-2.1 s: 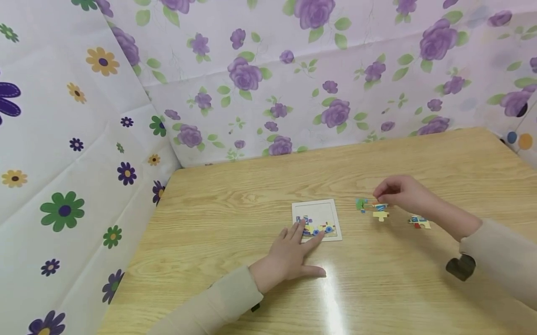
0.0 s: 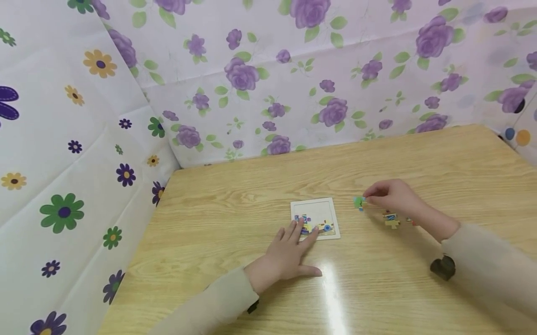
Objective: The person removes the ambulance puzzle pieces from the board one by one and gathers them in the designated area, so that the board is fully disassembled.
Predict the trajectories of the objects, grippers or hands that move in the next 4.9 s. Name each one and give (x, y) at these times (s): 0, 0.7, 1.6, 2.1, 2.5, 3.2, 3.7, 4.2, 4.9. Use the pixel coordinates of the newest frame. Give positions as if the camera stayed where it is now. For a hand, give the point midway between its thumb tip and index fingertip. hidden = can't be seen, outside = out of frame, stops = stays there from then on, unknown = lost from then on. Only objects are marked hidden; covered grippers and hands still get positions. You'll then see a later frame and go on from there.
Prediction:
puzzle piece with cartoon eyes: (302, 219) (302, 219) (302, 219) (302, 219) (301, 219) (301, 218) (302, 216) (316, 210) (352, 209)
right hand: (360, 198) (324, 205) (302, 210) (301, 211) (299, 209) (299, 209) (299, 208) (313, 201) (346, 200)

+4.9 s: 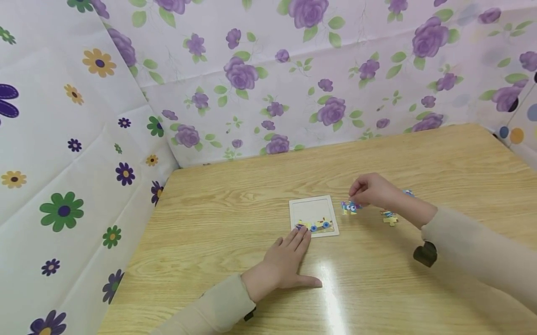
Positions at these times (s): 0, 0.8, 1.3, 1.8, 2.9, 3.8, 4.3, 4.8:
puzzle piece with cartoon eyes: (351, 207) (366, 217) stops
puzzle piece with blue rear wheel: (326, 224) (326, 224) (326, 224) (326, 224) (326, 224) (326, 224) (329, 223) (337, 221)
right hand: (345, 197) (358, 208) (360, 208) (345, 206) (320, 214) (319, 215) (322, 214) (332, 213)

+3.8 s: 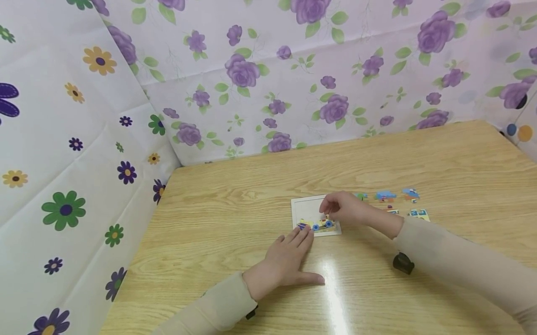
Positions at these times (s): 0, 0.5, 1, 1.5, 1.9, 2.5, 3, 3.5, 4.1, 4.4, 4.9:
puzzle piece with blue rear wheel: (328, 223) (331, 222) (340, 220) (357, 219) (380, 218) (402, 224) (423, 232) (433, 241) stops
right hand: (321, 214) (324, 213) (335, 212) (350, 211) (372, 209) (393, 214) (412, 221) (421, 230) (421, 231) (418, 226) (395, 218)

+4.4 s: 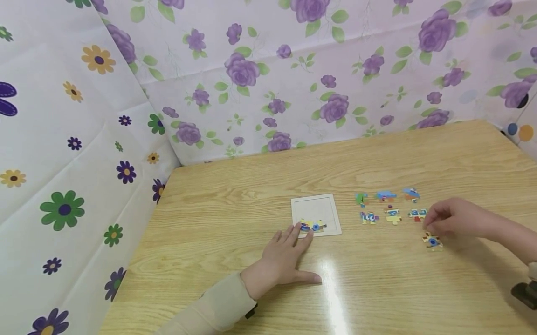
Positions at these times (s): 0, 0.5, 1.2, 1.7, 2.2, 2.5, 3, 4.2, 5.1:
puzzle piece with blue front wheel: (315, 226) (315, 226) (315, 226) (315, 226) (315, 226) (315, 226) (315, 226) (316, 225) (329, 221)
right hand: (418, 226) (396, 218) (360, 213) (339, 215) (321, 216) (318, 218) (316, 219) (315, 220) (328, 214)

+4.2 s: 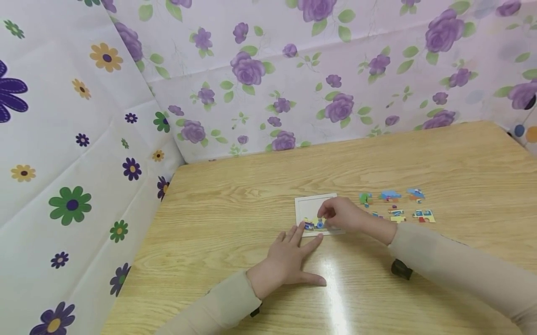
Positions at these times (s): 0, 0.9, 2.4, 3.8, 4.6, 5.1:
puzzle piece with blue front wheel: (320, 224) (333, 220) (399, 235) (410, 242) stops
right hand: (319, 220) (333, 214) (393, 227) (402, 234) (396, 226) (367, 216)

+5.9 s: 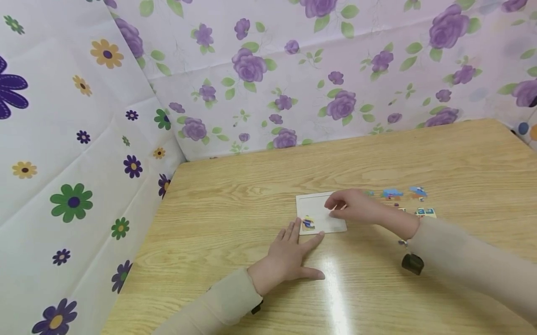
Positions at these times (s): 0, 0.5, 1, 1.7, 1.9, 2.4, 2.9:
puzzle piece with purple bumper: (308, 223) (308, 223) (308, 223) (308, 224) (309, 223) (322, 218) (346, 217)
right hand: (324, 210) (309, 214) (302, 218) (303, 214) (304, 214) (316, 209) (337, 207)

